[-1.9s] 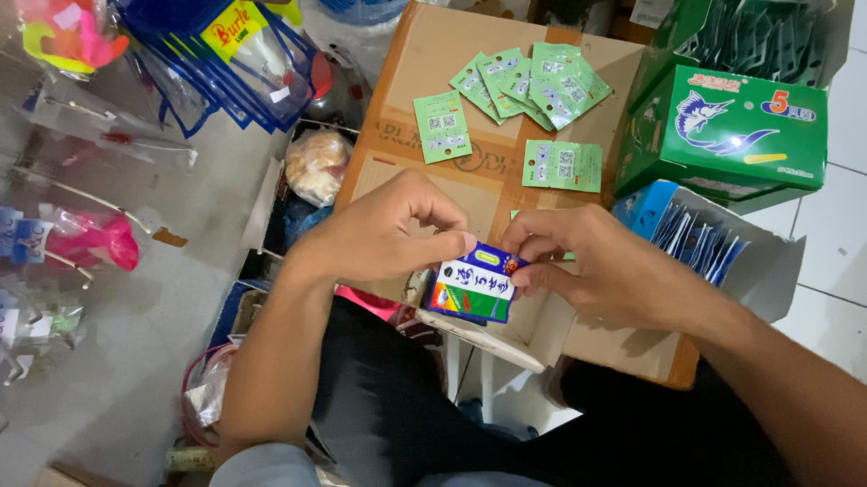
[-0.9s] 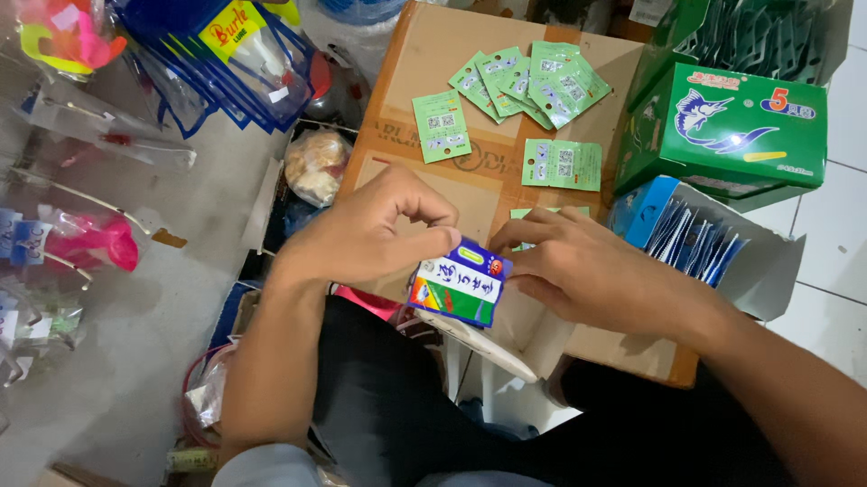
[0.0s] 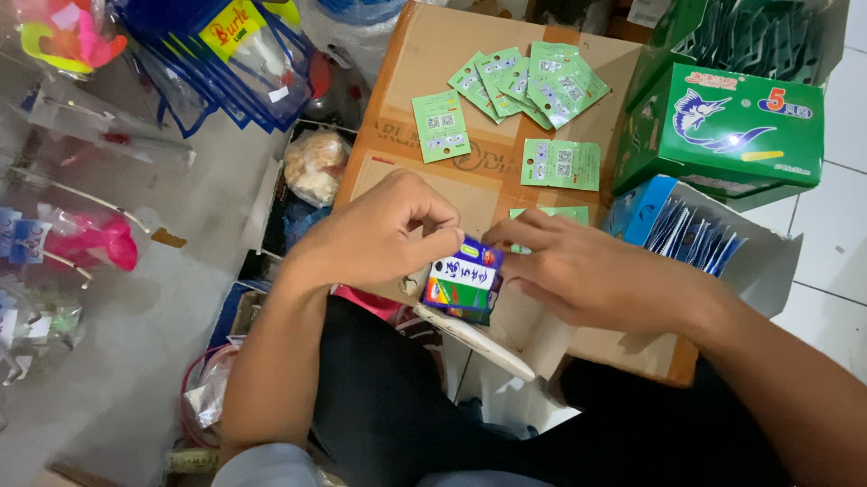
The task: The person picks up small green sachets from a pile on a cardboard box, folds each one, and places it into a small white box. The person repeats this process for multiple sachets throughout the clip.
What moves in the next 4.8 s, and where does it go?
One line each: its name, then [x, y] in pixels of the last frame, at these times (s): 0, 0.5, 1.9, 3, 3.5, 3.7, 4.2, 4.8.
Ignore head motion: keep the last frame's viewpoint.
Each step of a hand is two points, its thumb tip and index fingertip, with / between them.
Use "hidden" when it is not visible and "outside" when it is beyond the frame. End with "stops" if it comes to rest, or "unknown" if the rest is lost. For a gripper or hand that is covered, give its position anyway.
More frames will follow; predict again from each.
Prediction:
green and purple sachet: [463, 277] [480, 282] [489, 289] stops
small white cardboard box: [493, 319] [493, 319] [508, 318] [509, 314] [512, 314] [514, 315] [509, 300] [509, 300]
left hand: [456, 238]/[404, 244] [473, 263]/[435, 280] [499, 294]/[488, 267] [482, 295]/[491, 237] [492, 283]/[498, 212] [483, 294]/[492, 225] [493, 254]/[486, 240] [487, 231]/[481, 235]
right hand: [509, 287]/[505, 280] [520, 263]/[509, 249] [567, 196]/[533, 151] [559, 237]/[558, 222] [556, 222]/[556, 222] [552, 227]/[554, 230] [542, 242]/[555, 251] [554, 225]/[561, 229]

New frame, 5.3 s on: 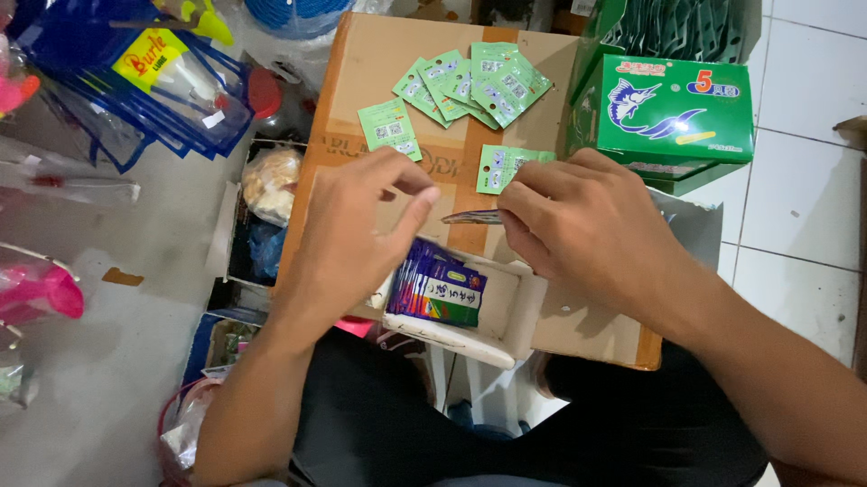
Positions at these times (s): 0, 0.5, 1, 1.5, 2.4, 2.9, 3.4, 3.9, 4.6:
green and purple sachet: [477, 216] [470, 273] [520, 259] [535, 270] [525, 256] [527, 248] [492, 226] [521, 255] [492, 284]
left hand: [432, 196]/[431, 198] [427, 161]/[423, 192] [493, 234]/[500, 207] [490, 274]/[482, 248] [439, 216]/[469, 221] [431, 211]/[454, 213] [365, 168]/[411, 193] [458, 251]/[455, 234] [454, 255]/[476, 269]
right hand: [508, 202]/[521, 211] [495, 249]/[490, 246] [536, 223]/[522, 239] [533, 238]/[514, 241] [536, 257]/[528, 235] [563, 250]/[560, 232] [526, 238]/[552, 241] [507, 299]/[499, 240] [476, 332]/[484, 268]

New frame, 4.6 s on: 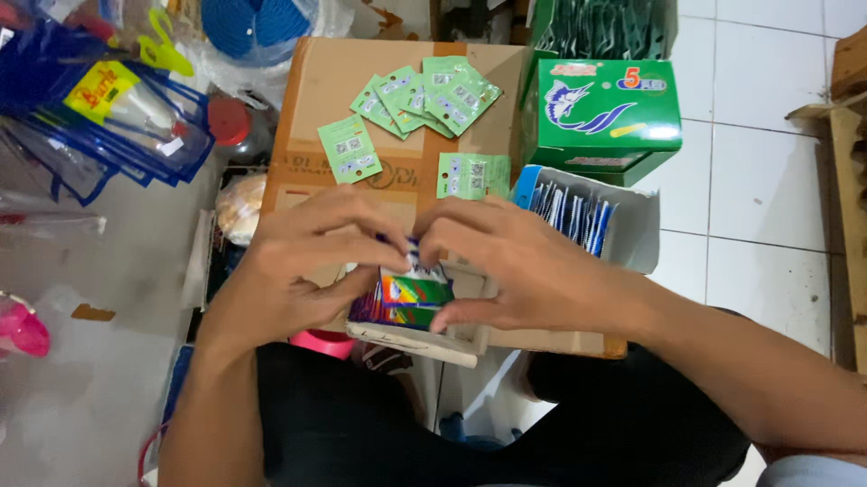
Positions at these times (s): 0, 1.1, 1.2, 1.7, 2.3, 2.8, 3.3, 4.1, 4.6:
green and purple sachet: [415, 276] [427, 302] [418, 304] stops
green and purple sachet: [474, 177] [474, 177] [474, 177] [473, 176] [467, 183] [462, 190] [456, 204] [455, 237] [421, 199]
left hand: [393, 256]/[412, 267] [444, 335]/[406, 311] [464, 347]/[420, 308] [495, 404]/[437, 323] [493, 404]/[424, 328] [492, 410]/[459, 324] [432, 261]/[400, 235] [394, 258]/[396, 267] [377, 186]/[361, 166]
right hand: [427, 331]/[430, 268] [436, 243]/[458, 207] [447, 234]/[463, 209] [457, 229]/[466, 209] [467, 216]/[458, 195] [467, 231]/[456, 201] [457, 217]/[458, 205] [460, 207]/[457, 210] [444, 192]/[433, 176]

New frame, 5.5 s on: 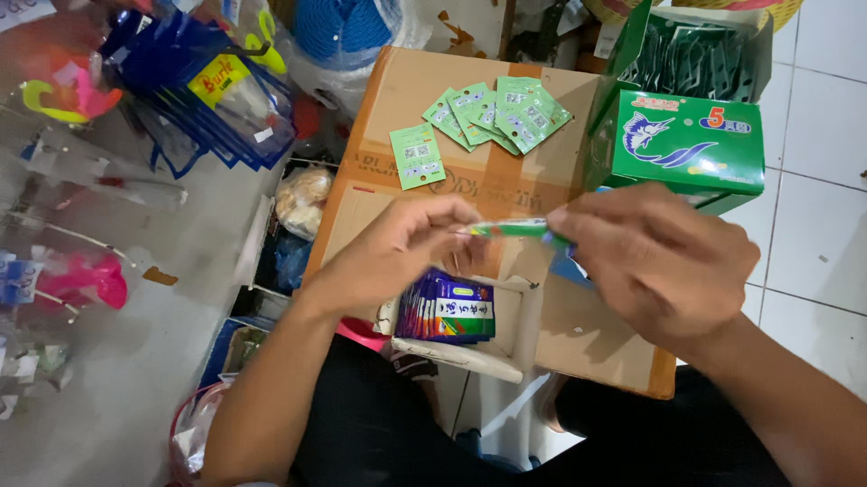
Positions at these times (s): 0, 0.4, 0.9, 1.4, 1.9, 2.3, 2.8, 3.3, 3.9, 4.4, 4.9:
green and purple sachet: [512, 230] [456, 301] [455, 306] [442, 283] [471, 308] [478, 311] [481, 295] stops
small white cardboard box: [461, 322] [461, 322] [461, 322] [461, 322] [461, 322] [461, 322] [480, 316] [487, 309] [485, 302] stops
left hand: [473, 236]/[489, 242] [466, 281]/[460, 263] [459, 285]/[440, 263] [441, 263]/[450, 263] [481, 309]/[467, 305] [491, 344]/[461, 310] [499, 333]/[455, 296] [487, 304]/[467, 272] [436, 178]/[443, 225] [434, 155]/[428, 204] [441, 155]/[435, 193]
right hand: [571, 220]/[559, 219] [505, 336]/[493, 294] [506, 304]/[510, 267] [498, 276]/[493, 242] [495, 318]/[501, 317] [498, 320]/[524, 323] [526, 302]/[542, 311] [542, 287]/[541, 293] [536, 178]/[508, 152] [522, 194]/[522, 181] [534, 209]/[534, 192]

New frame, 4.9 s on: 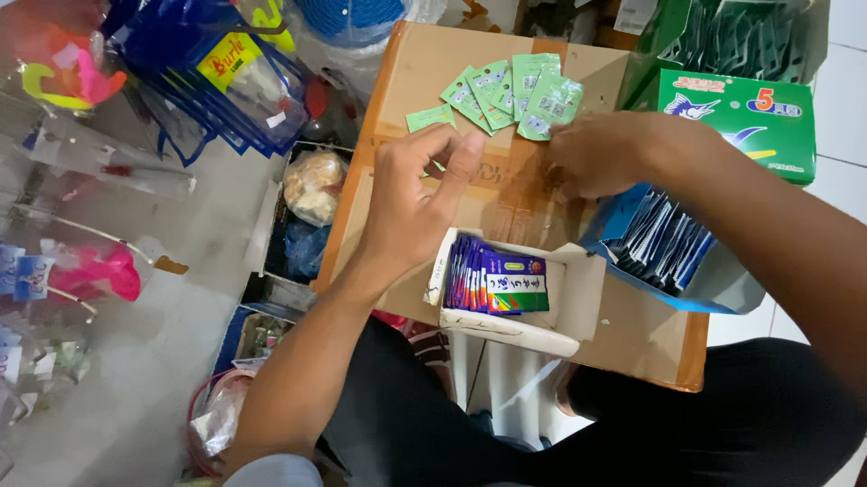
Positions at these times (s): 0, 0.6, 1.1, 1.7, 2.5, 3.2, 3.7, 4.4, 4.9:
green and purple sachet: [551, 107] [536, 178] [549, 204] [551, 252] [521, 277] [541, 293] hidden hidden hidden
small white cardboard box: [515, 292] [515, 292] [515, 292] [515, 292] [515, 292] [528, 300] stops
left hand: [482, 140]/[471, 182] [515, 184]/[523, 152] [528, 231]/[530, 209] [516, 234]/[455, 275] [493, 258]/[464, 255] [494, 306]/[466, 297] [537, 313]/[497, 294] [528, 334]/[510, 275] [490, 313]/[497, 276]
right hand: [561, 195]/[560, 176] [562, 195]/[547, 193] [571, 184]/[612, 127] [581, 224]/[607, 207] [572, 256]/[551, 277] [567, 266]/[571, 275] [595, 281]/[578, 279] [547, 318]/[545, 267] [571, 289]/[580, 274]

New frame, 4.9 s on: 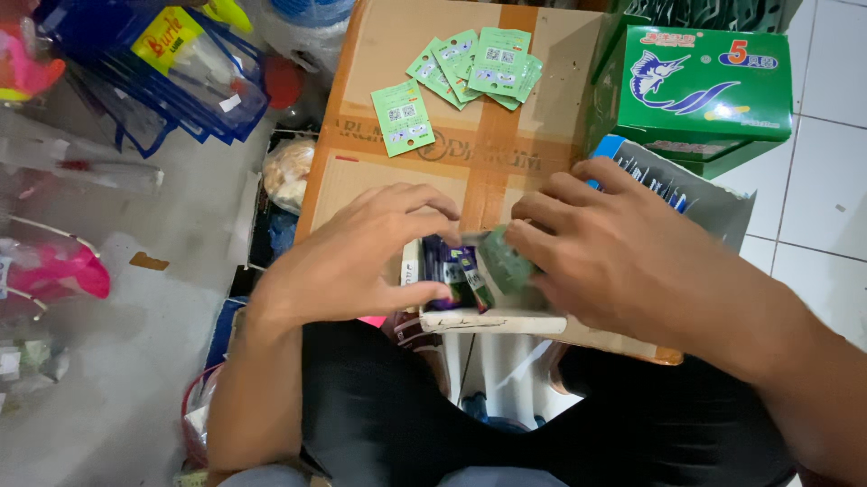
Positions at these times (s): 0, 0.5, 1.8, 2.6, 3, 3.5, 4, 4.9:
green and purple sachet: [500, 58] [500, 58] [500, 58] [500, 58] [500, 58] [500, 58] [500, 58] [487, 104]
left hand: [447, 295]/[454, 257] [474, 306]/[469, 263] [489, 312]/[492, 228] [441, 287]/[473, 286] [469, 276]/[456, 284] [474, 289]/[459, 267] [484, 294]/[487, 251] [459, 175]/[442, 144]
right hand: [533, 266]/[540, 250] [523, 296]/[523, 274] [564, 253]/[540, 270] [531, 248]/[494, 260] [515, 261]/[502, 267] [517, 253]/[489, 263] [504, 100]/[516, 48] [508, 122]/[485, 97]

